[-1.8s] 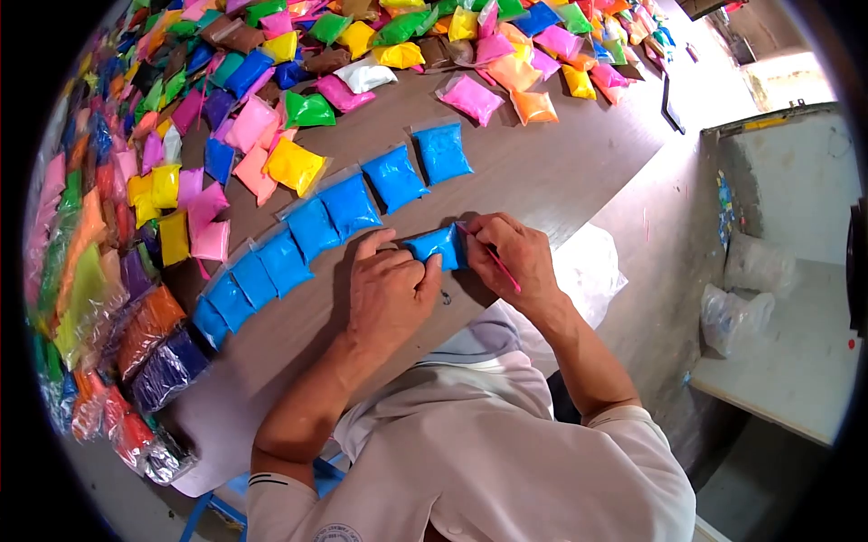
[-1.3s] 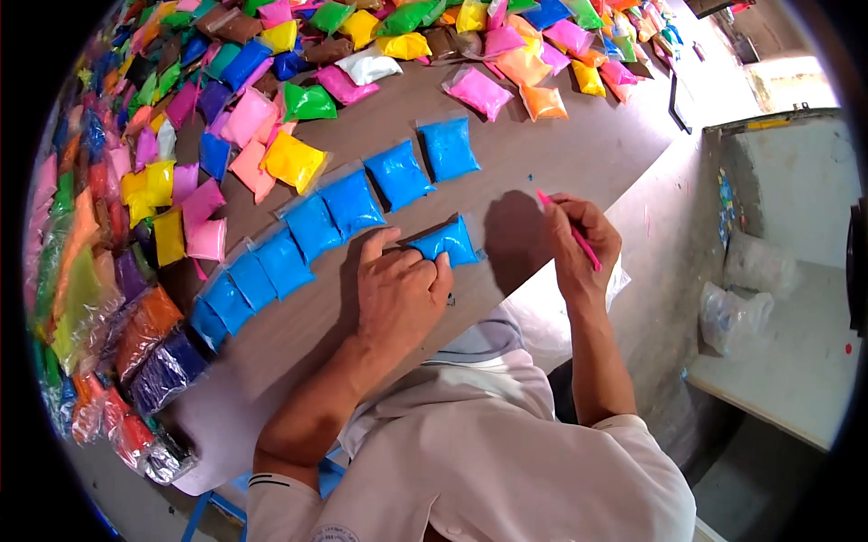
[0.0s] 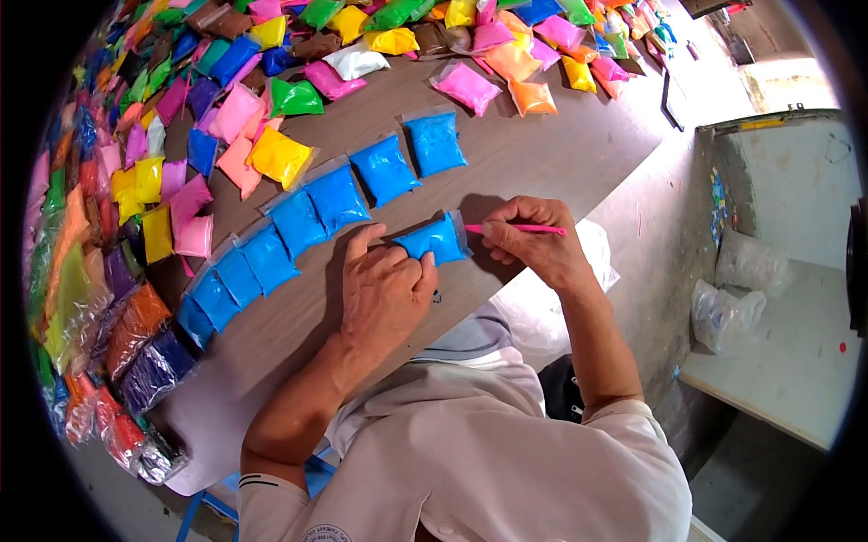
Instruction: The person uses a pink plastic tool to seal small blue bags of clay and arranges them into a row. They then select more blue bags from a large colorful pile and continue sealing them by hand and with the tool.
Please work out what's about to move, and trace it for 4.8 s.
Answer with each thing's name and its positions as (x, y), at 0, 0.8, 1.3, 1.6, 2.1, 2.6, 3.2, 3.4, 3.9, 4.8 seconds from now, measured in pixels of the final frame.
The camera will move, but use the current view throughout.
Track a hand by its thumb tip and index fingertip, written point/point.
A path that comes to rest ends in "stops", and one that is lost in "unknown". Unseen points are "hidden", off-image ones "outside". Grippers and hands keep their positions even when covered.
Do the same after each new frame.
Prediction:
pink plastic tool: (515, 229) (504, 226) (499, 227) (504, 228) (513, 222) (508, 224) (499, 228) stops
right hand: (484, 224)/(488, 232) (473, 251)/(475, 244) (471, 255)/(472, 249) (476, 257)/(479, 254) (484, 237)/(488, 241) (477, 237)/(480, 240) (477, 260)/(470, 254) (477, 262)/(472, 256) (473, 258)/(470, 252) (473, 266)/(470, 259)

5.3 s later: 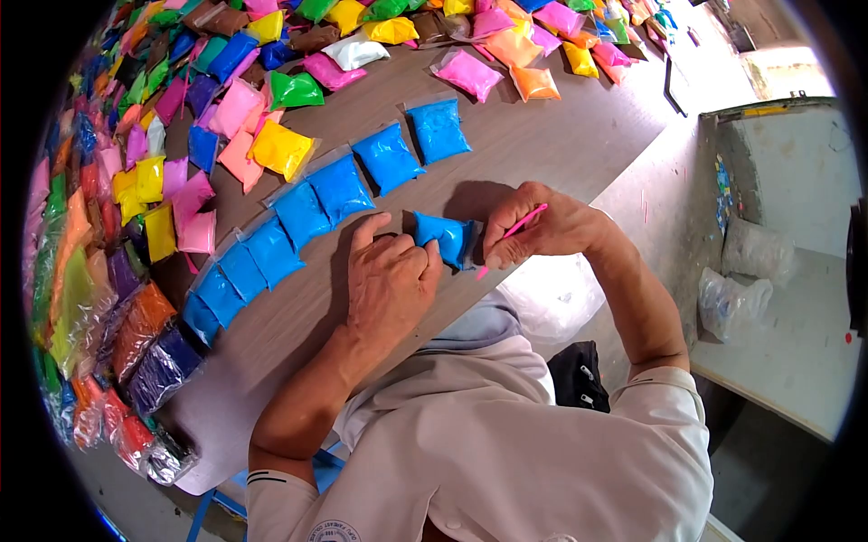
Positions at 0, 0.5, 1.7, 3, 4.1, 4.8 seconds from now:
blue clay bag: (443, 238) (443, 239) (444, 235) (445, 236) (429, 226) (448, 258)
pink plastic tool: (513, 232) (534, 232) (530, 277) (546, 263) (524, 131) (524, 131)
left hand: (431, 245)/(414, 273) (432, 246)/(416, 272) (431, 247)/(413, 273) (431, 247)/(414, 271) (430, 246)/(410, 269) (433, 275)/(409, 284)
right hand: (492, 269)/(488, 263) (501, 247)/(493, 241) (495, 252)/(494, 257) (514, 239)/(517, 223) (451, 222)/(473, 198) (443, 261)/(443, 239)

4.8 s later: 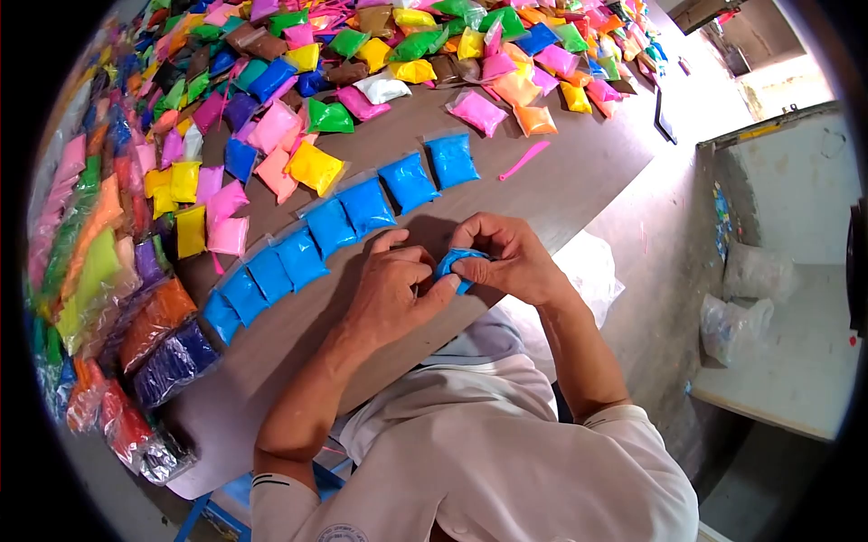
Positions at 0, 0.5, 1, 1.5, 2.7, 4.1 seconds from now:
blue clay bag: (460, 267) (445, 255) (445, 264) (436, 262) (423, 271) (437, 280)
left hand: (447, 283)/(425, 291) (446, 277)/(443, 276) (447, 291)/(435, 284) (450, 285)/(438, 277) (438, 278)/(424, 273) (450, 290)/(426, 288)
right hand: (456, 268)/(457, 249) (457, 260)/(447, 242) (464, 239)/(455, 239) (476, 251)/(458, 250) (450, 283)/(462, 292) (474, 296)/(475, 293)

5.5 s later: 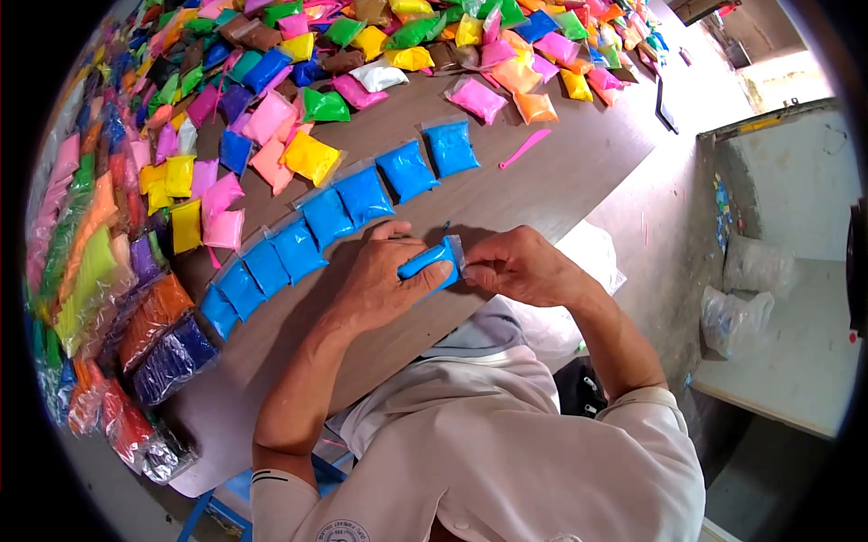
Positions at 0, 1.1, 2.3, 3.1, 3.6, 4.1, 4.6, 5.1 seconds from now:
right hand: (475, 279)/(472, 274) (492, 256)/(483, 255) (461, 252)/(462, 267) (456, 233)/(458, 265) (469, 272)/(477, 284) (478, 265)/(477, 261) (569, 215)/(574, 199) (448, 270)/(442, 268)

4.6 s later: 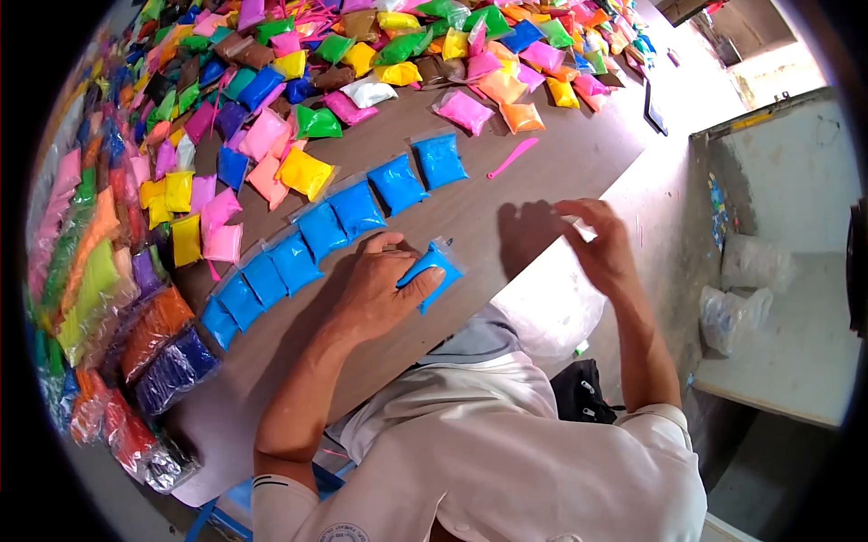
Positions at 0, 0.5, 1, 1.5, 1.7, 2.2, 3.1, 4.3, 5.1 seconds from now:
blue clay bag: (431, 275) (434, 268) (507, 186) (443, 179) (468, 159) (486, 242) (363, 306) (338, 328) (346, 321)
left hand: (439, 279)/(419, 276) (436, 273)/(420, 266) (438, 281)/(412, 295) (435, 282)/(411, 294) (434, 280)/(411, 292) (432, 280)/(409, 293) (338, 311)/(360, 305) (303, 322)/(348, 325) (315, 318)/(350, 301)
right hand: (556, 221)/(560, 206) (438, 278)/(432, 277) (515, 174)/(507, 163) (450, 174)/(449, 159) (474, 155)/(470, 146) (488, 237)/(483, 227) (422, 260)/(419, 228) (527, 266)/(528, 242) (519, 205)/(514, 183)

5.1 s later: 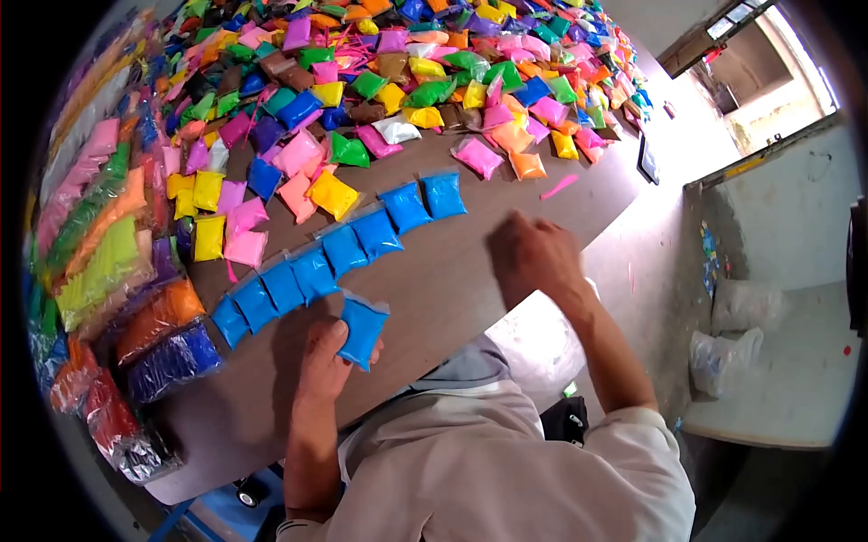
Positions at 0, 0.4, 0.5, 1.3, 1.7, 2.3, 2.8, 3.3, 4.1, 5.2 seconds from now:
blue clay bag: (361, 331) (392, 342) (385, 338) (379, 311) (387, 313) (498, 212) (478, 192) (470, 188) (465, 191) (439, 204)
blue clay bag: (443, 195) (443, 195) (443, 195) (443, 195) (443, 195) (443, 195) (443, 195) (443, 195) (443, 214) (416, 210)
left hand: (334, 323)/(365, 314) (377, 338)/(380, 372) (369, 333)/(377, 369) (374, 325)/(393, 351) (383, 324)/(398, 348) (390, 324)/(391, 360) (379, 320)/(386, 355) (382, 320)/(385, 356) (392, 328)/(391, 364) (403, 340)/(397, 359)
right hand: (521, 243)/(518, 224) (557, 228)/(562, 220) (511, 217)/(514, 198) (393, 308)/(384, 316) (387, 312)/(389, 325) (494, 217)/(513, 232) (490, 165)/(483, 160) (471, 177)/(463, 158) (451, 228)/(461, 193) (324, 289)/(310, 264)

